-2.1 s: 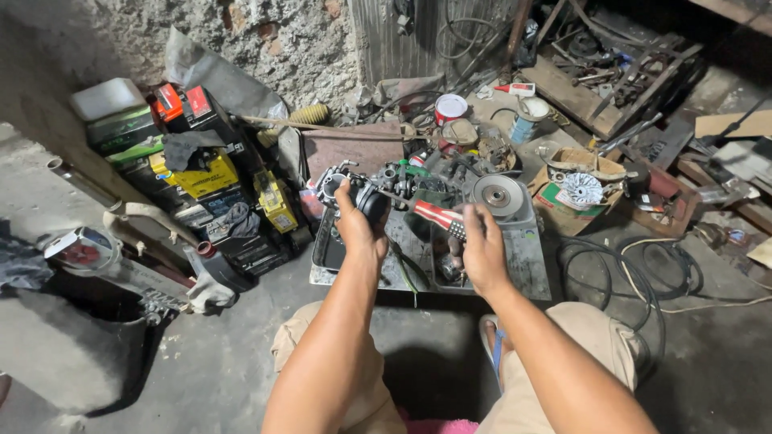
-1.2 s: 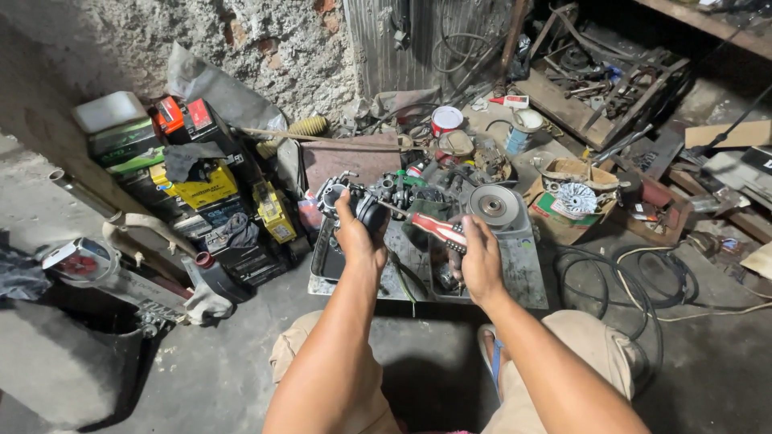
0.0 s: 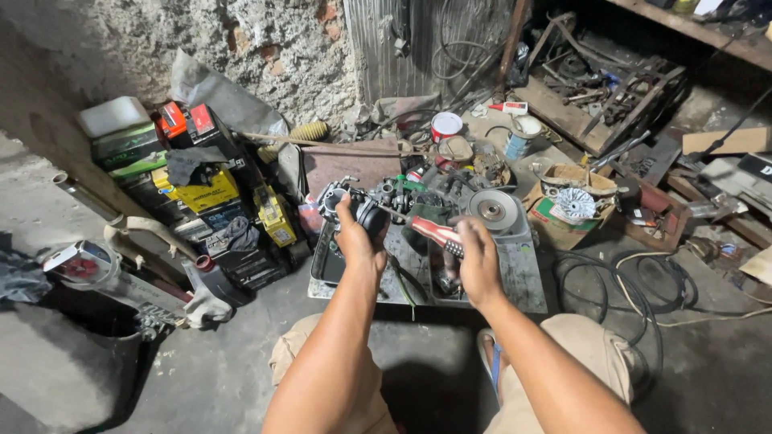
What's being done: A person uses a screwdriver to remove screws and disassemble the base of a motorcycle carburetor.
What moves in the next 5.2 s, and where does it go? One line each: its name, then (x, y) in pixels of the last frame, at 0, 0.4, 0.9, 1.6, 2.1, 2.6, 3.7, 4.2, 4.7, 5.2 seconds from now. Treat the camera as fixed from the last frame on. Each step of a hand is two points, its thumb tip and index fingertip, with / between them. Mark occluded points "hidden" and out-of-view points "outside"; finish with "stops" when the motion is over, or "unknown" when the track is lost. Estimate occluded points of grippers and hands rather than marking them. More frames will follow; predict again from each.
right hand: (464, 225)/(451, 224) (462, 225)/(451, 226) (466, 224)/(449, 225) (455, 229)/(452, 219) (464, 224)/(451, 221) (444, 237)/(454, 219) (456, 228)/(450, 223) (448, 235)/(447, 222) (448, 232)/(445, 224) (441, 238)/(451, 218)

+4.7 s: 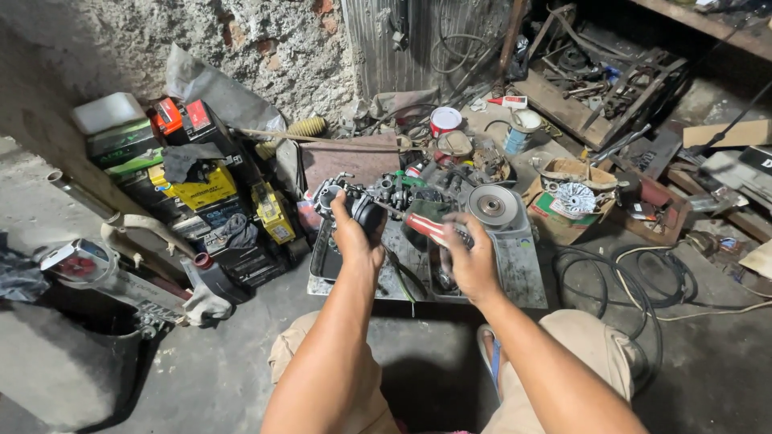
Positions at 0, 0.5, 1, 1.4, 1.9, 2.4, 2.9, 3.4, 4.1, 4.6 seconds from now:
right hand: (447, 227)/(445, 219) (440, 233)/(450, 213) (448, 228)/(450, 217) (454, 225)/(442, 222) (435, 238)/(456, 210) (452, 226)/(441, 222) (439, 233)/(457, 210) (456, 225)/(452, 212) (441, 232)/(454, 209) (455, 223)/(439, 223)

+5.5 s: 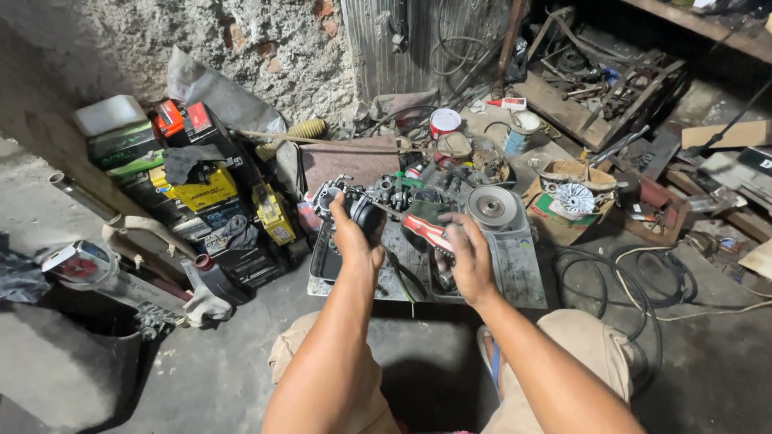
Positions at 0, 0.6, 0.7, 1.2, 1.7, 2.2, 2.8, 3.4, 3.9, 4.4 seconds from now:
right hand: (449, 225)/(440, 218) (433, 237)/(449, 215) (453, 222)/(442, 223) (438, 235)/(455, 211) (455, 222)/(442, 222) (431, 236)/(445, 216) (435, 236)/(451, 214) (443, 227)/(448, 211) (449, 224)/(435, 223) (437, 230)/(449, 212)

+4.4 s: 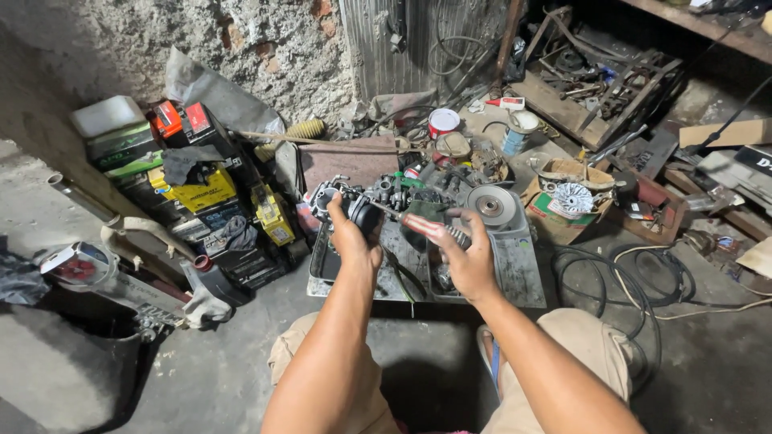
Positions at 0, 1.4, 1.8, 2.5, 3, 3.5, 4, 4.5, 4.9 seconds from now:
right hand: (436, 229)/(448, 212) (437, 230)/(448, 214) (427, 235)/(442, 215) (436, 231)/(441, 218) (443, 225)/(440, 217) (433, 232)/(447, 213) (440, 226)/(438, 220) (422, 241)/(439, 215) (434, 230)/(440, 221)

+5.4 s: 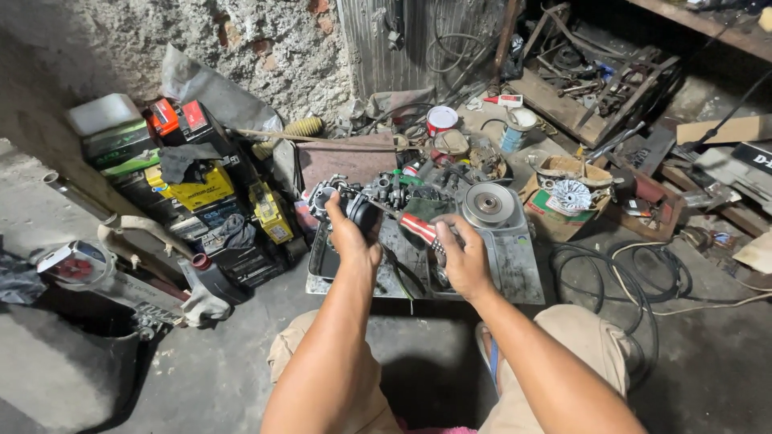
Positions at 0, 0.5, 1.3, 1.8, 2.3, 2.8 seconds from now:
motorcycle carburetor with black cap: (344, 204) (344, 204) (346, 202) (346, 203) (350, 206) (376, 206)
screwdriver with stars-and-stripes handle: (408, 222) (410, 223) (411, 223) (415, 222) (427, 210) (430, 209)
left hand: (336, 189)/(353, 209) (336, 189)/(352, 209) (339, 189)/(356, 206) (338, 188)/(355, 204) (344, 188)/(359, 205) (376, 192)/(381, 212)
right hand: (429, 231)/(434, 221) (423, 238)/(434, 221) (427, 233)/(434, 223) (429, 229)/(437, 219) (426, 231)/(433, 215) (405, 211)/(409, 211)

